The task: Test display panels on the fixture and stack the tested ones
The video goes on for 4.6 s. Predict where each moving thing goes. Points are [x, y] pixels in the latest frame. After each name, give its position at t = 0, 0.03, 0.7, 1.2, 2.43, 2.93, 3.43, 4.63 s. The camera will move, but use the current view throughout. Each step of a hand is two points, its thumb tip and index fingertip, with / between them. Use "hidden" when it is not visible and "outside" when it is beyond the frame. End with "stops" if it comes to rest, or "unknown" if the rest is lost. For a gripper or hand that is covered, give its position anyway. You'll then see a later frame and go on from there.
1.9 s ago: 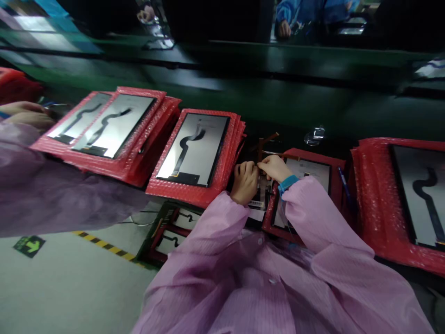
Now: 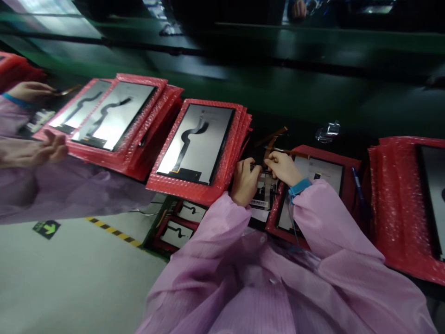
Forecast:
amber flex test cable: [282, 151] [282, 152] [278, 147] hidden [287, 151] [286, 151] [282, 151] [268, 156]
left hand: [257, 172]/[260, 171] [256, 172]/[260, 171] [255, 159]/[263, 156] [256, 150]/[262, 154] unknown
right hand: [266, 161]/[267, 164] [266, 161]/[267, 164] [282, 143]/[280, 138] [280, 138]/[283, 126] [299, 141]/[296, 136] [290, 155]/[290, 148] [282, 156]/[280, 152] [265, 159]/[265, 163]

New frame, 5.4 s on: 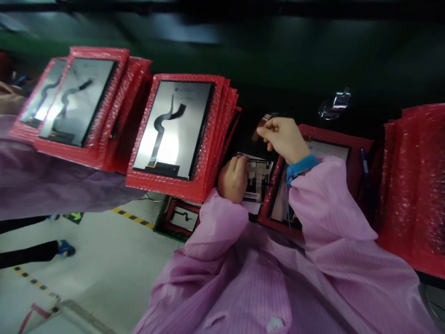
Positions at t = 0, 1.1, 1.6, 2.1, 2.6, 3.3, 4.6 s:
amber flex test cable: [262, 127] [252, 149] [249, 142] [246, 141] [260, 133] [256, 136] [257, 133]
left hand: [245, 163]/[248, 161] [234, 155]/[252, 164] [249, 155]/[249, 162] [247, 154]/[249, 155] [247, 170]/[252, 165] stops
right hand: [255, 130]/[258, 136] [261, 135]/[251, 138] [252, 140]/[254, 134] [243, 151]/[249, 152] [255, 149]/[259, 148] [254, 155]/[254, 151] [254, 154]/[255, 147]

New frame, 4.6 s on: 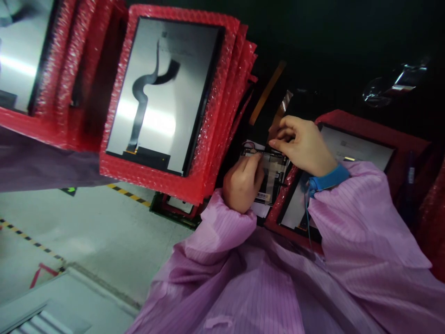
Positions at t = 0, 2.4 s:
left hand: [258, 165]/[264, 157] [275, 158]/[281, 150]

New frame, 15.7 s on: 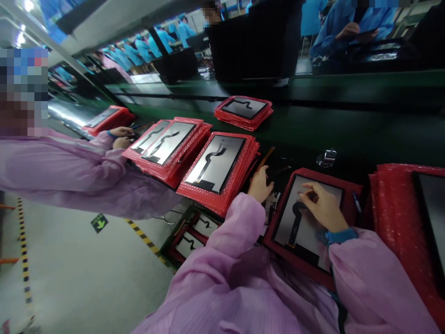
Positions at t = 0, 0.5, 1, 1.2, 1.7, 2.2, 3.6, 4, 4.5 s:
amber flex test cable: [273, 173] [267, 168] [266, 172] [266, 171] [277, 180] [282, 191] [284, 198] stops
left hand: [270, 184]/[268, 168] [268, 164]/[265, 155] [267, 165]/[270, 165] [265, 165]/[269, 171] [279, 180]/[277, 187] [282, 191]/[280, 196] [284, 197]/[282, 201] stops
right hand: [301, 194]/[300, 188] [300, 200]/[299, 186] [301, 195]/[296, 193] [300, 194]/[292, 198] [287, 201]/[289, 204] [290, 202]/[293, 208] [289, 200]/[289, 207] stops

